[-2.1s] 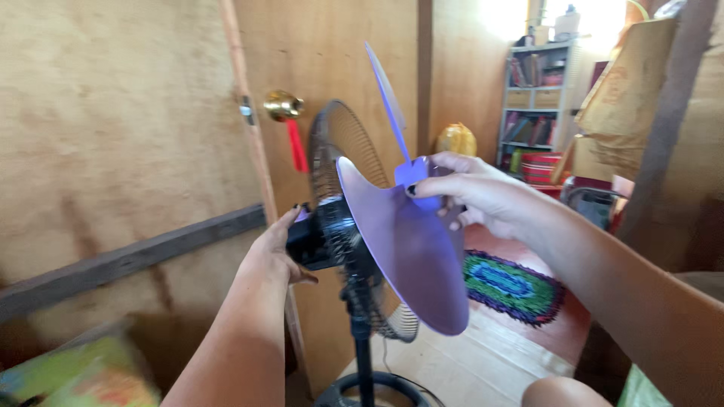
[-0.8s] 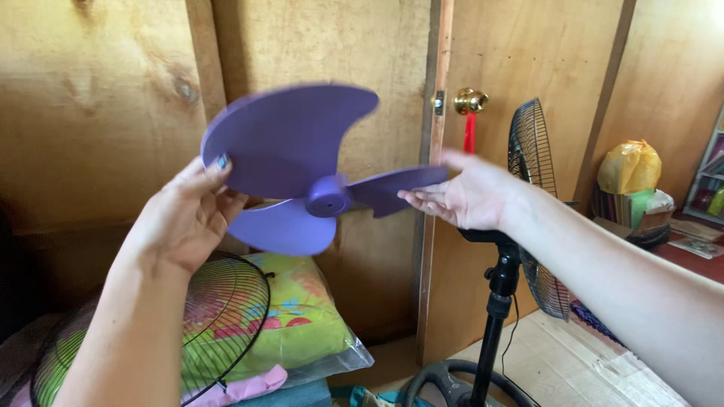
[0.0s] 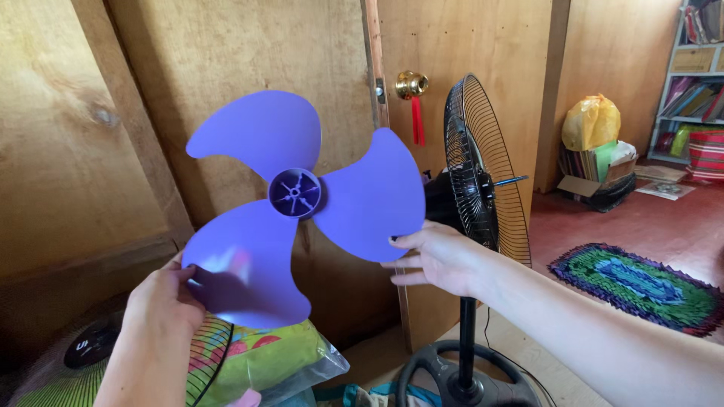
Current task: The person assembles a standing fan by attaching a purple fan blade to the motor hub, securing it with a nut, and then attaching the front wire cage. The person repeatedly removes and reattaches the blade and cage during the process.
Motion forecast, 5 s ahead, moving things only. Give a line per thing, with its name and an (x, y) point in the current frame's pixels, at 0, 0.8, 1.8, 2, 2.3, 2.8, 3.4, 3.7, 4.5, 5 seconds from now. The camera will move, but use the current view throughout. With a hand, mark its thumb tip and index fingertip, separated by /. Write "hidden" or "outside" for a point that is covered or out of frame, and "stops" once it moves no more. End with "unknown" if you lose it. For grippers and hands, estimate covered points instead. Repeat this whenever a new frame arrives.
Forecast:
purple three-blade fan propeller: (295, 193) (284, 254) (168, 280) (136, 280) (108, 284) (107, 302) (87, 308) stops
left hand: (188, 269)/(191, 245) (155, 264)/(170, 251) (80, 395)/(78, 380) (50, 376)/(57, 363) (13, 370)/(18, 361) outside/(9, 366) (36, 321)/(26, 332) (197, 220)/(196, 224) (394, 203)/(418, 204) (356, 216)/(397, 212)
right hand: (392, 239)/(389, 234) (382, 206)/(371, 207) (297, 248)/(288, 243) (260, 248)/(249, 240) (221, 254)/(216, 252) (213, 276)/(216, 277) (240, 257)/(251, 256) (307, 196)/(307, 201) (603, 158)/(548, 179) (613, 168)/(559, 187)

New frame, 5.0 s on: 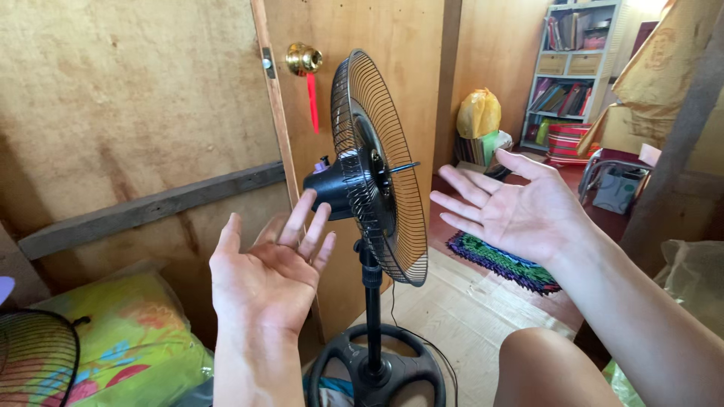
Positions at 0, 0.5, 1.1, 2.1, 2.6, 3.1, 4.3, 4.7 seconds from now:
purple three-blade fan propeller: (5, 288) (5, 288) (5, 288) outside hidden outside (416, 164) (404, 163)
left hand: (231, 215)/(288, 206) (142, 242)/(192, 228) outside outside unknown
right hand: (498, 151)/(453, 170) (462, 140)/(432, 146) (200, 214)/(176, 224) (35, 348)/(20, 360) outside/(1, 56) outside (439, 168)/(431, 153) (431, 172)/(428, 136)

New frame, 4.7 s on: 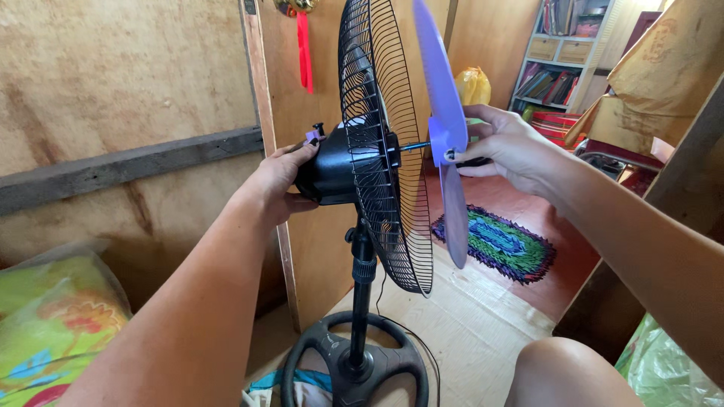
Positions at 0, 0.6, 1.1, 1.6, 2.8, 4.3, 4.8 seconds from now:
purple three-blade fan propeller: (448, 141) (429, 141) (427, 150) stops
black plastic blade nut: outside outside outside outside outside (357, 131) hidden
left hand: (313, 144)/(311, 146) (319, 141)/(314, 144) (289, 142)/(275, 159) (31, 195)/(37, 206) outside (302, 134)/(295, 97) (158, 131)/(189, 90)
right hand: (456, 156)/(452, 112) (433, 155)/(430, 121) (464, 99)/(462, 63) (161, 81)/(117, 17) outside (416, 149)/(388, 68) (311, 177)/(277, 48)

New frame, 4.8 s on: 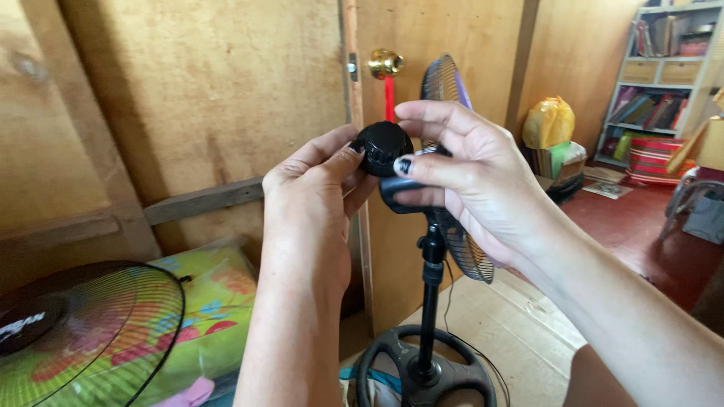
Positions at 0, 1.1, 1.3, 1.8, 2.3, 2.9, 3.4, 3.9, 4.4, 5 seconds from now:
purple three-blade fan propeller: (462, 96) (462, 96) (462, 96) (462, 96) (462, 96) (462, 96) (462, 96) (462, 96) (505, 138) (503, 144)
black plastic blade nut: (384, 148) (237, 199) (271, 191) (506, 132) (507, 163) (498, 164) stops
left hand: (350, 147)/(359, 131) (234, 179)/(253, 168) (263, 171)/(281, 163) (420, 137)/(428, 136) (412, 168)/(382, 162) (426, 180)/(388, 160) (423, 183)/(386, 160) (449, 90)/(443, 82) (503, 152)/(482, 133) (495, 161)/(477, 139)
right hand: (410, 163)/(397, 114) (276, 201)/(303, 173) (302, 199)/(323, 161) (507, 153)/(501, 124) (511, 173)/(507, 156) (504, 152)/(505, 175) (509, 161)/(501, 152) (503, 157)/(496, 159) (505, 156)/(502, 169) (500, 160)/(493, 167)

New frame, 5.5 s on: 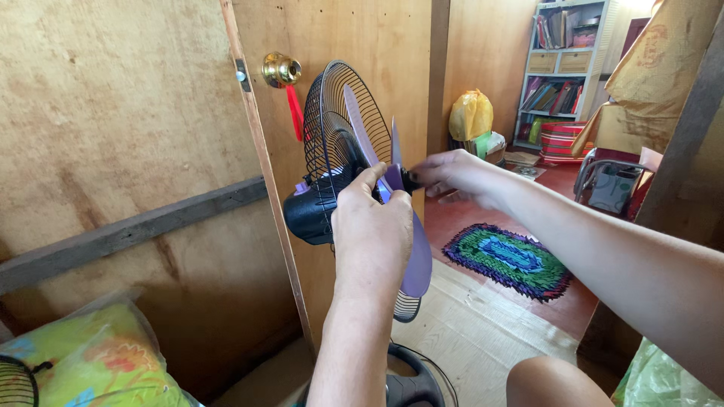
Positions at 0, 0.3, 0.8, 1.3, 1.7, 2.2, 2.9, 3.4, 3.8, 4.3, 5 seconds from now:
purple three-blade fan propeller: (391, 182) (393, 183) (395, 183) (393, 182) (392, 182) (405, 189) stops
black wire front fan cage: (17, 383) (17, 383) (17, 383) (17, 383) (17, 383) (17, 383) outside outside outside (87, 33) (457, 136)
left hand: (399, 193)/(382, 167) (401, 192)/(382, 170) (403, 196)/(385, 173) (395, 198)/(381, 166) (397, 193)/(383, 166) (210, 170)/(221, 149) outside outside outside unknown
right hand: (416, 173)/(412, 179) (414, 168)/(417, 190) (418, 174)/(414, 184) (412, 168)/(415, 188) (414, 170)/(417, 184) (330, 46)/(327, 23) (85, 386)/(94, 380) (56, 377)/(44, 374) outside outside (495, 78)/(476, 100)

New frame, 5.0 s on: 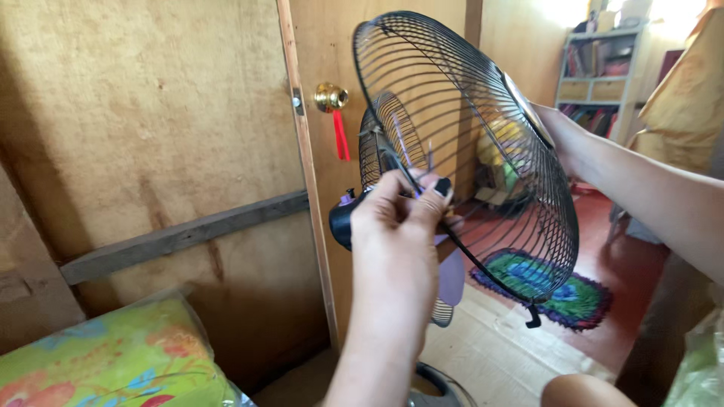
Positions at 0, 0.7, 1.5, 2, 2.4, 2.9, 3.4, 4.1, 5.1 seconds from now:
black wire front fan cage: (481, 153) (448, 189) (439, 188) (438, 194) (437, 194) (438, 207) stops
left hand: (443, 182)/(447, 186) (433, 228)/(431, 240) (426, 261)/(423, 280) (413, 248)/(405, 269) (411, 240)/(391, 261) (373, 196)/(375, 215) (349, 191)/(370, 208) (277, 194)/(306, 198) (275, 178)/(370, 244)
right hand: (517, 101)/(499, 120) (469, 150)/(456, 163) (466, 153)/(446, 162) (461, 161)/(445, 171) (465, 156)/(444, 180) (510, 150)/(487, 180) (552, 133)/(502, 167) (520, 160)/(472, 191) (558, 161)/(594, 249)

